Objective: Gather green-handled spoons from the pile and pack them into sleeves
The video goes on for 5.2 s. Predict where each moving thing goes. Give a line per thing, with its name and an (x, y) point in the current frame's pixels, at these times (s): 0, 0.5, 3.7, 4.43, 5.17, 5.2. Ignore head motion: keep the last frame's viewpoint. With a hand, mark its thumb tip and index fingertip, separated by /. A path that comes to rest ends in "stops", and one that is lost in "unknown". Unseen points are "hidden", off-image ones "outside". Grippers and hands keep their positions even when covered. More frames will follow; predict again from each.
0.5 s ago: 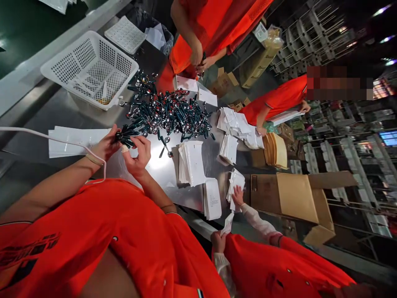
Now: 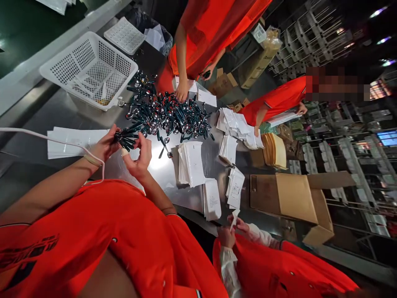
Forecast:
bunch of green-handled spoons: (127, 137) (125, 157) hidden hidden hidden hidden
white packaging sleeve: (78, 142) (78, 142) (120, 154) stops
left hand: (120, 123)/(120, 126) (131, 135)/(125, 135) (124, 135)/(124, 145) (127, 145)/(132, 142) unknown
right hand: (122, 150)/(134, 132) (114, 167)/(119, 161) (128, 139)/(122, 137) (195, 131)/(193, 136) (139, 140)/(142, 145) (138, 140)/(141, 144)

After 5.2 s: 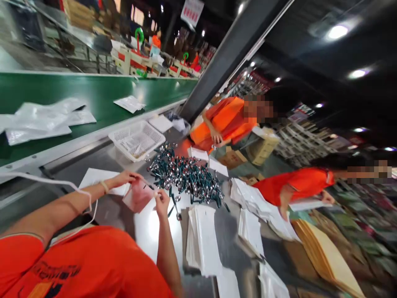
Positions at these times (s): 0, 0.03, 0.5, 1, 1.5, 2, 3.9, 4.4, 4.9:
white packaging sleeve: (139, 195) (138, 196) (138, 190) (141, 187) (146, 191) (145, 189) hidden hidden hidden
right hand: (155, 189)/(155, 194) (154, 188)/(155, 194) (151, 183)/(152, 184) (152, 189)/(150, 186) (159, 192)/(157, 188) (159, 194)/(151, 192) (146, 159)/(149, 166) (147, 154)/(150, 154) (167, 209)/(165, 209)

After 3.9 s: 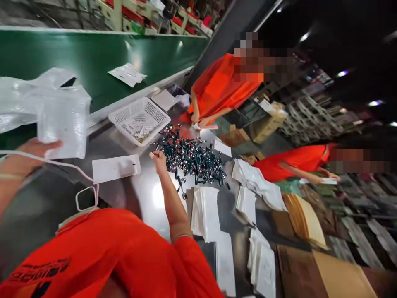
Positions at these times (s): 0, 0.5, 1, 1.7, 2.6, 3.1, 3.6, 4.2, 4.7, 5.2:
bunch of green-handled spoons: hidden hidden (169, 184) (168, 184) (127, 177) (128, 180) (135, 183) (142, 186) (143, 185) (155, 176)
bunch of green-handled spoons: hidden hidden hidden hidden hidden (168, 174) (177, 180) (192, 182) (192, 180) (179, 174)
right hand: (154, 147)/(157, 154) (153, 139)/(156, 139) (174, 192)/(172, 192) (169, 191)/(168, 188) (166, 160)/(171, 152) (162, 172)/(160, 170) (175, 179)/(174, 176) (188, 178)/(187, 179) (189, 175)/(189, 176) (183, 173)/(182, 173)

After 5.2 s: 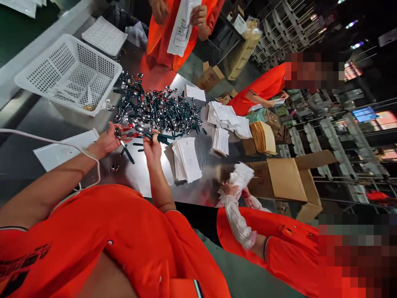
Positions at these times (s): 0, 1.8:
bunch of green-handled spoons: (123, 146) (120, 157)
bunch of green-handled spoons: (150, 135) (139, 142)
left hand: (115, 116)/(121, 127) (111, 134)/(118, 136)
right hand: (153, 132)/(152, 133) (144, 142)/(146, 143)

